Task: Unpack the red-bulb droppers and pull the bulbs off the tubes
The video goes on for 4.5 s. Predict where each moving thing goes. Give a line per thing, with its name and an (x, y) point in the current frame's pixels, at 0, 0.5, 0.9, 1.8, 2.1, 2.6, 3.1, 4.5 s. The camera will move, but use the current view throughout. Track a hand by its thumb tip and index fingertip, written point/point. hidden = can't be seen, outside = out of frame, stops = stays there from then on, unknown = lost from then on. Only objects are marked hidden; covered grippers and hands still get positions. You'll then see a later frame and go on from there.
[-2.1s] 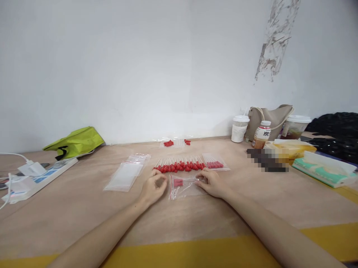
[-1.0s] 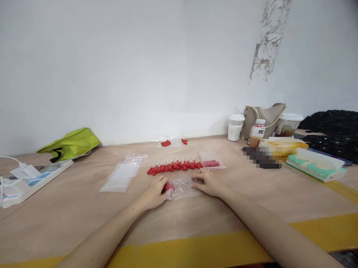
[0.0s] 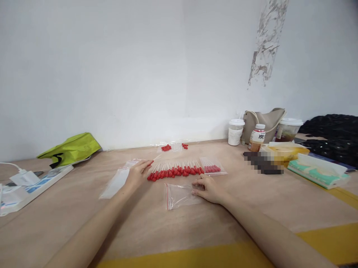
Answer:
clear zip bag: (183, 196) (183, 196) (183, 196) (186, 200) (185, 201) (166, 185) (123, 184) (121, 183)
bunch of red-bulb droppers: (153, 160) (159, 167) (157, 171) (152, 172) stops
clear zip bag: (213, 166) (213, 166) (213, 166) (213, 166) (213, 166) (214, 166) (230, 173) (176, 203)
left hand: (152, 166)/(154, 162) (162, 171)/(161, 172) (158, 168)/(158, 174) (183, 213)/(187, 190) (181, 194)/(183, 188) (163, 180)/(161, 176) (122, 173)/(120, 169) (188, 186)/(196, 189)
right hand: (193, 193)/(192, 186) (193, 193)/(192, 187) (193, 193)/(192, 188) (193, 209)/(185, 186) (194, 207)/(186, 189) (216, 166)/(225, 159) (231, 172)/(235, 173) (194, 192)/(197, 196)

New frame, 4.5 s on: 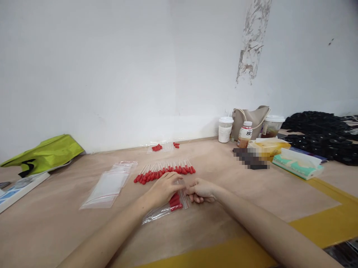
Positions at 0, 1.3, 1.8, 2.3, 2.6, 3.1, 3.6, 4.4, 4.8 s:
clear zip bag: (167, 206) (167, 203) (167, 200) (171, 198) (170, 199) (170, 200) (172, 199) (171, 198) hidden
bunch of red-bulb droppers: (170, 198) (171, 199) (171, 193) (170, 194) (171, 195) (175, 195) (179, 193) (187, 188) (204, 158)
bunch of red-bulb droppers: (169, 208) (171, 207) (173, 201) (175, 205) stops
left hand: (178, 188)/(187, 189) (180, 190)/(179, 192) (173, 183)/(179, 185) (165, 210)/(172, 192) (166, 210)/(172, 190) (166, 210)/(171, 193) (164, 212)/(169, 192) (164, 212)/(168, 193) unknown
right hand: (185, 193)/(189, 197) (180, 189)/(186, 194) (185, 193)/(190, 195) (185, 194)/(181, 195) (179, 195)/(178, 194) (184, 195)/(180, 196) unknown

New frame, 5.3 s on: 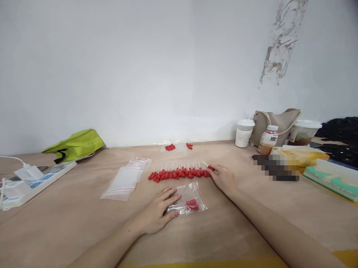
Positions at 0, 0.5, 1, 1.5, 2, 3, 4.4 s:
clear zip bag: hidden hidden (184, 199) (182, 200) (182, 200) (169, 204) (123, 184)
bunch of red-bulb droppers: (186, 205) (186, 205) (186, 205) (187, 205) (188, 203) (228, 152) (211, 169)
right hand: (210, 169)/(208, 167) (210, 166)/(209, 161) (200, 200)/(198, 200) (199, 209)/(195, 203) (196, 206)/(194, 203) (233, 152)/(230, 151) (215, 167)/(215, 168)

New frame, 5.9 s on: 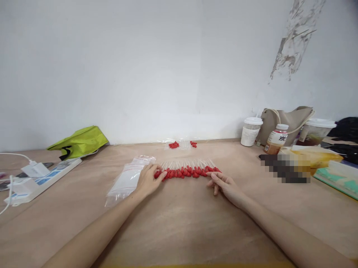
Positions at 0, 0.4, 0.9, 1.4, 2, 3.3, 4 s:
red dropper bulb: (157, 174) (160, 172) (174, 182) (178, 189) (179, 193) (158, 184) hidden
clear dropper tube: hidden (164, 164) (188, 181) (189, 189) (189, 194) (194, 188) (194, 188)
left hand: (166, 173)/(163, 172) (166, 169)/(163, 172) (170, 185)/(171, 184) (180, 194)/(183, 185) (178, 193)/(177, 199) (162, 188)/(161, 185) (183, 173)/(178, 174)
right hand: (212, 174)/(206, 175) (212, 174)/(207, 176) (193, 189)/(189, 175) (188, 190)/(187, 191) (190, 194)/(188, 196) (187, 201)/(190, 187) (198, 179)/(198, 182)

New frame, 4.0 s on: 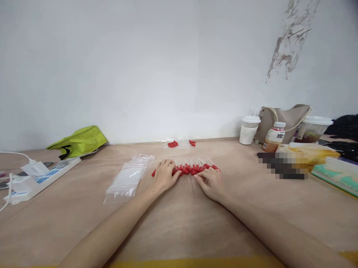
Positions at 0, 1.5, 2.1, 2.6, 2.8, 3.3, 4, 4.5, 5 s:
red dropper bulb: (175, 171) (178, 191) (168, 182) (147, 182) (151, 183) stops
clear dropper tube: (176, 162) (189, 191) (193, 182) (196, 183) (193, 183) (193, 186) (188, 189) stops
red dropper bulb: hidden hidden hidden hidden hidden hidden (179, 168) (169, 183) (178, 190)
clear dropper tube: hidden hidden hidden hidden hidden hidden (180, 161) (177, 171) (189, 189)
left hand: (181, 171)/(176, 172) (177, 192)/(178, 193) (164, 183)/(168, 181) (149, 184)/(148, 182) (155, 186)/(153, 184) (153, 180)/(151, 181) (184, 173)/(183, 168) (167, 186)/(170, 182) (173, 194)/(178, 190)
right hand: (196, 176)/(196, 180) (190, 191)/(188, 192) (198, 182)/(195, 181) (200, 183)/(197, 186) (193, 191)/(192, 186) (194, 187)/(192, 182) (197, 187)/(190, 182) (198, 181)/(196, 172) (189, 191)/(184, 186)

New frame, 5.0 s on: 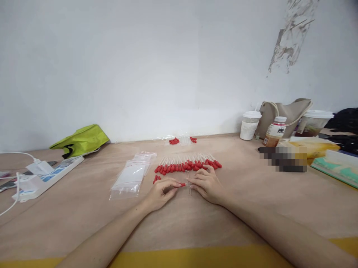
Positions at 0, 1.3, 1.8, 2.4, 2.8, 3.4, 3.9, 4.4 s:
red dropper bulb: (181, 185) (180, 189) (144, 169) (152, 179) stops
clear dropper tube: (192, 184) (193, 190) (194, 174) (192, 181) (192, 180) (193, 184) stops
red-bulb dropper: hidden hidden hidden hidden hidden (181, 162) (180, 175) (187, 185)
left hand: (176, 189)/(182, 185) (177, 189)/(181, 191) (143, 171)/(147, 167) (154, 174)/(154, 178) (154, 173)/(154, 175) (191, 168)/(184, 166) (172, 177)/(171, 177) (179, 186)/(177, 188)
right hand: (192, 185)/(187, 181) (198, 186)/(194, 187) (199, 176)/(196, 176) (189, 188)/(190, 179) (189, 189)/(191, 181) (203, 177)/(202, 179) (202, 178)/(200, 165) (193, 186)/(189, 181)

